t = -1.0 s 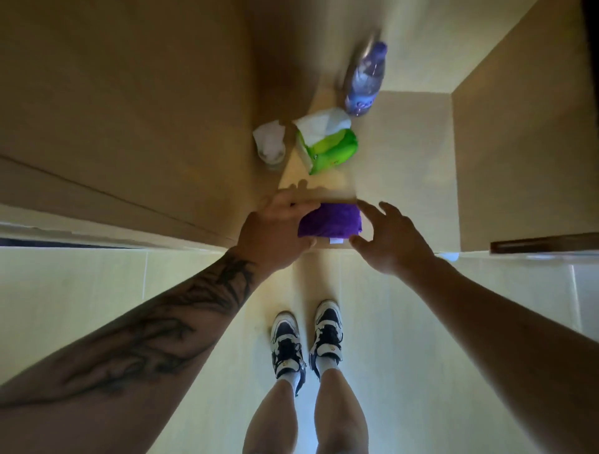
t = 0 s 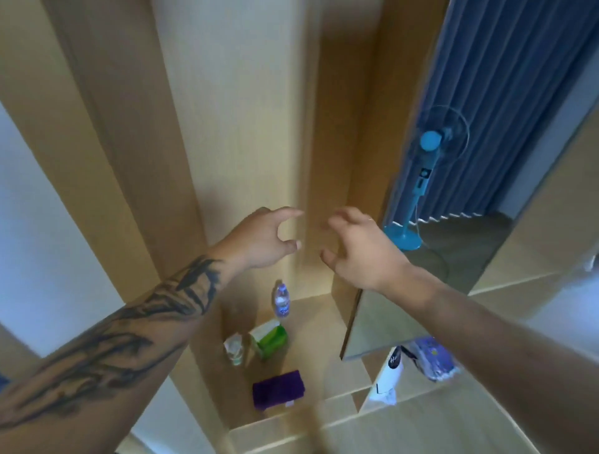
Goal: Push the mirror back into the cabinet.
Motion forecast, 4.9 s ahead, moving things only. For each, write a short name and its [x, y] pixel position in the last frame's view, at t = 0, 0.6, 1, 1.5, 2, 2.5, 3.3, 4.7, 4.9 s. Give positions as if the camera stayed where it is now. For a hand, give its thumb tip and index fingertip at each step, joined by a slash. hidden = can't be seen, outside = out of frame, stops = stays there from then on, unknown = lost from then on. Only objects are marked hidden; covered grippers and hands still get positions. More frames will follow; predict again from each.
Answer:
tall metal-framed mirror: [473, 164] [473, 164] [487, 133] [463, 127] [470, 123] [486, 129] [493, 147] [467, 139] [463, 145]
left hand: [301, 242]/[302, 210] [420, 191]/[396, 146] [445, 189]/[447, 155] [438, 188]/[396, 130] [420, 183]/[376, 129] [406, 179]/[366, 132] [401, 219]/[386, 177] [443, 217]/[422, 170] [453, 222]/[431, 172]
right hand: [322, 252]/[324, 226] [489, 194]/[490, 164] [585, 164]/outside [566, 161]/[589, 128] [570, 156]/[593, 132] [588, 184]/outside outside [505, 210]/[543, 146] [502, 210]/[524, 147]

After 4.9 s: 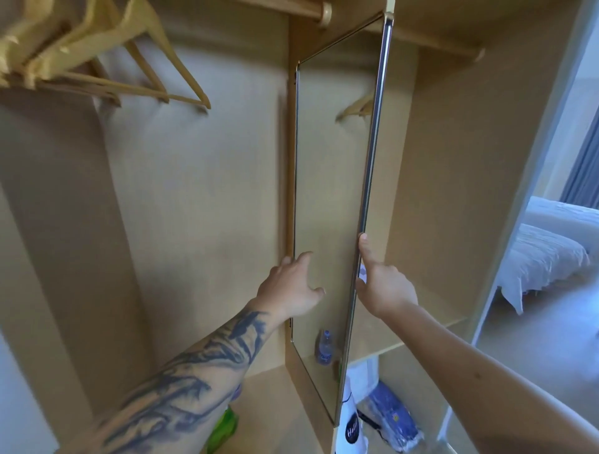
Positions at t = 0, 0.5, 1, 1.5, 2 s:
tall metal-framed mirror: [330, 229] [327, 220] [322, 215] [323, 215] [329, 227]
left hand: [324, 288]/[310, 251] [327, 284]/[311, 250] [318, 281]/[305, 249] [326, 270]/[309, 232] [317, 309]/[300, 260]
right hand: [363, 275]/[365, 230] [345, 278]/[357, 229] [334, 280]/[352, 225] [335, 280]/[346, 230] [341, 308]/[348, 265]

